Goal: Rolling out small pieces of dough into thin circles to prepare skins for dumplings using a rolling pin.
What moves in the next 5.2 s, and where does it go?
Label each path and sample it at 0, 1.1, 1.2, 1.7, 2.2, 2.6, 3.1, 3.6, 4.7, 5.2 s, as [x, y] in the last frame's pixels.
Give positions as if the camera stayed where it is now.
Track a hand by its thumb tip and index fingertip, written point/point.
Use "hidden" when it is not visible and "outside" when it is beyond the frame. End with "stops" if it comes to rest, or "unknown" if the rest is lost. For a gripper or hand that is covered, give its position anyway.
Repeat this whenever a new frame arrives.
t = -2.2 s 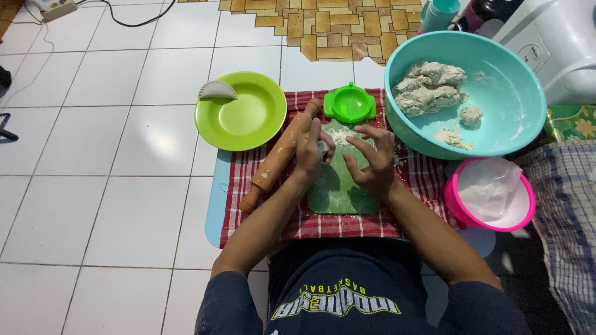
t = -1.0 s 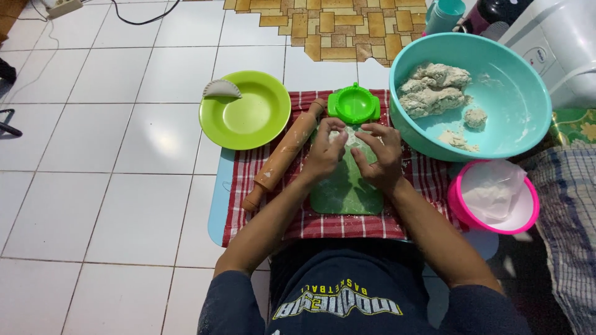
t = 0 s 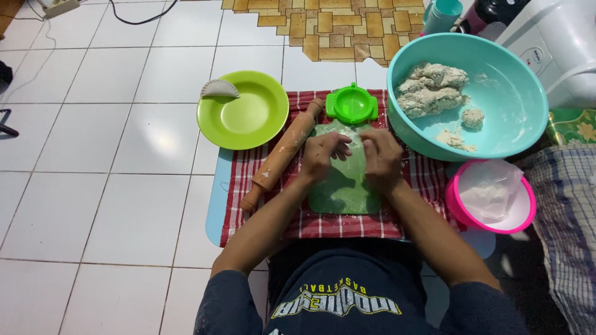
small white piece of dough: hidden hidden hidden hidden hidden hidden hidden [329, 149] hidden [340, 138]
left hand: [337, 133]/[351, 141] [339, 130]/[346, 138] [340, 130]/[346, 138] [340, 130]/[346, 139] [341, 131]/[346, 136] [355, 140]/[363, 147] [337, 125]/[339, 155] [333, 124]/[337, 150] [345, 128]/[345, 127] [330, 127]/[347, 136]
right hand: [367, 140]/[359, 137] [354, 141]/[359, 136] [360, 138]/[353, 136] [355, 142]/[351, 132] [354, 147]/[354, 141] [347, 150]/[357, 123] [331, 163]/[337, 158] [347, 151]/[350, 141] [349, 149]/[351, 140] [337, 157]/[348, 135]

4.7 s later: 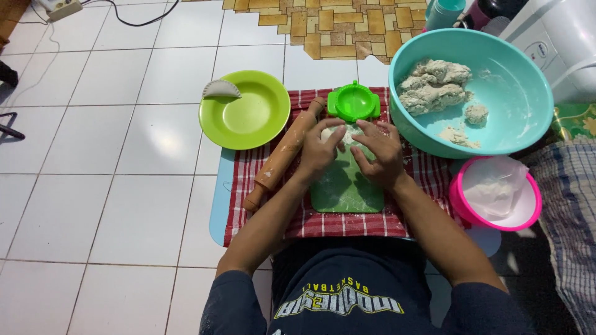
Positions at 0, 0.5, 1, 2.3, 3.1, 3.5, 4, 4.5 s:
small white piece of dough: hidden [340, 136] [353, 140] [349, 144] [343, 151] [337, 150] [330, 149] [344, 138]
left hand: [345, 125]/[345, 124] [331, 125]/[348, 133] [348, 132]/[358, 131] [349, 131]/[350, 133] [346, 129]/[354, 138] [326, 119]/[343, 142] [320, 117]/[338, 140] [353, 138]/[343, 123]
right hand: [350, 146]/[351, 138] [338, 155]/[349, 132] [349, 147]/[354, 131] [344, 146]/[352, 132] [344, 150]/[345, 140] [337, 164]/[342, 147] [337, 160]/[339, 149] [343, 145]/[352, 129]

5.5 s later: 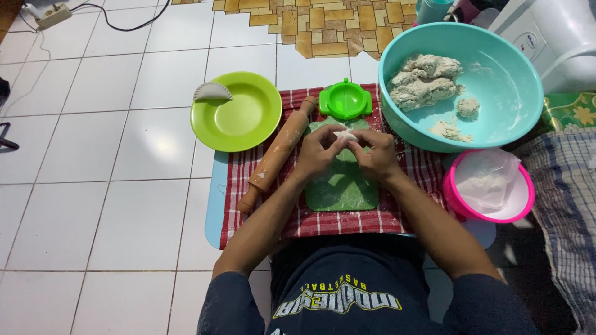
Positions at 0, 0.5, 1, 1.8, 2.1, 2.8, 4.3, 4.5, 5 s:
small white piece of dough: [345, 136] [345, 137] [342, 138] [341, 153] [342, 154] [341, 158] [346, 152] stops
left hand: [345, 136]/[344, 127] [347, 141]/[346, 132] [343, 142]/[341, 134] [339, 140]/[343, 140] [344, 147]/[343, 146] [338, 141]/[334, 163] [343, 146]/[346, 142] [339, 147]/[341, 146] [341, 144]/[343, 135]
right hand: [346, 140]/[345, 131] [345, 135]/[345, 130] [342, 143]/[342, 140] [342, 148]/[341, 151] [344, 151]/[345, 158] [336, 166]/[341, 174] [345, 144]/[342, 149] [344, 146]/[342, 150] [348, 140]/[349, 152]

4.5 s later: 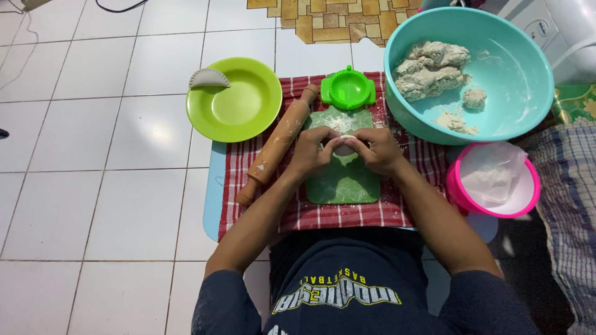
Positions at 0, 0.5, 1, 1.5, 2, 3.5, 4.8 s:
small white piece of dough: [345, 144] [347, 141] [344, 146] [343, 148] [341, 153] [347, 138] [351, 134]
left hand: [341, 139]/[343, 138] [343, 135]/[346, 127] [342, 132]/[342, 130] [339, 133]/[339, 140] [340, 134]/[334, 150] [345, 133]/[342, 124] [344, 134]/[343, 127]
right hand: [346, 138]/[343, 141] [350, 131]/[350, 143] [346, 137]/[343, 143] [345, 144]/[346, 152] [342, 145]/[342, 154] [345, 139]/[352, 129] [341, 138]/[345, 127]

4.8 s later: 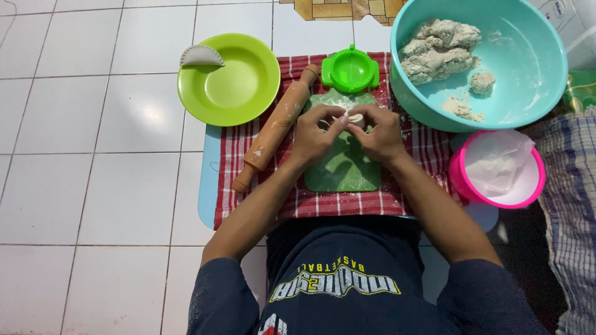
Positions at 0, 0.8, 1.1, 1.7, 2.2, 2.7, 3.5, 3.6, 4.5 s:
small white piece of dough: [353, 118] [348, 121] [348, 113] [347, 109] [348, 113] [345, 115] hidden hidden [322, 135]
left hand: [346, 118]/[345, 111] [345, 116]/[348, 108] [352, 120]/[347, 100] [342, 112]/[337, 100] [341, 105]/[343, 115] [347, 117]/[346, 116] [331, 99]/[318, 131] [333, 101]/[321, 133] [318, 106]/[325, 127]
right hand: [343, 122]/[347, 110] [351, 122]/[350, 108] [356, 112]/[355, 103] [349, 116]/[356, 97] [347, 117]/[352, 102] [349, 113]/[349, 109] [337, 128]/[336, 124] [334, 130]/[333, 129] [324, 135]/[319, 122]

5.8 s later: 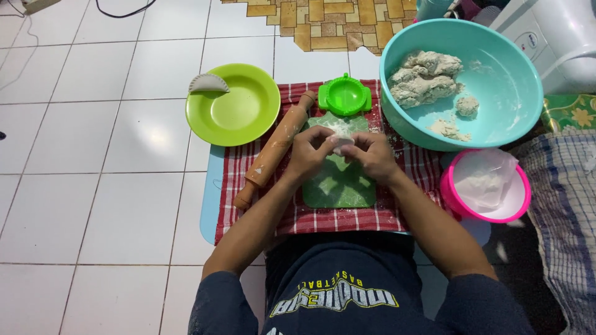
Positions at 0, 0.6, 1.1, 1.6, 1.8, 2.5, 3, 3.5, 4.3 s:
small white piece of dough: [340, 142] [343, 156] [338, 160] [341, 152] [343, 148] [341, 144] [344, 150] [339, 143] [344, 143]
left hand: [336, 136]/[337, 135] [344, 148]/[335, 155] [340, 143]/[328, 157] [333, 137]/[336, 155] [339, 136]/[341, 138] [338, 139]/[338, 136] [340, 143]/[343, 146] [336, 138]/[335, 141] [337, 134]/[339, 144]
right hand: [340, 145]/[342, 148] [333, 163]/[343, 172] [342, 148]/[347, 169] [347, 141]/[342, 146] [349, 135]/[347, 142] [341, 142]/[345, 145] [349, 133]/[345, 132] [342, 144]/[342, 149] [339, 149]/[345, 157]

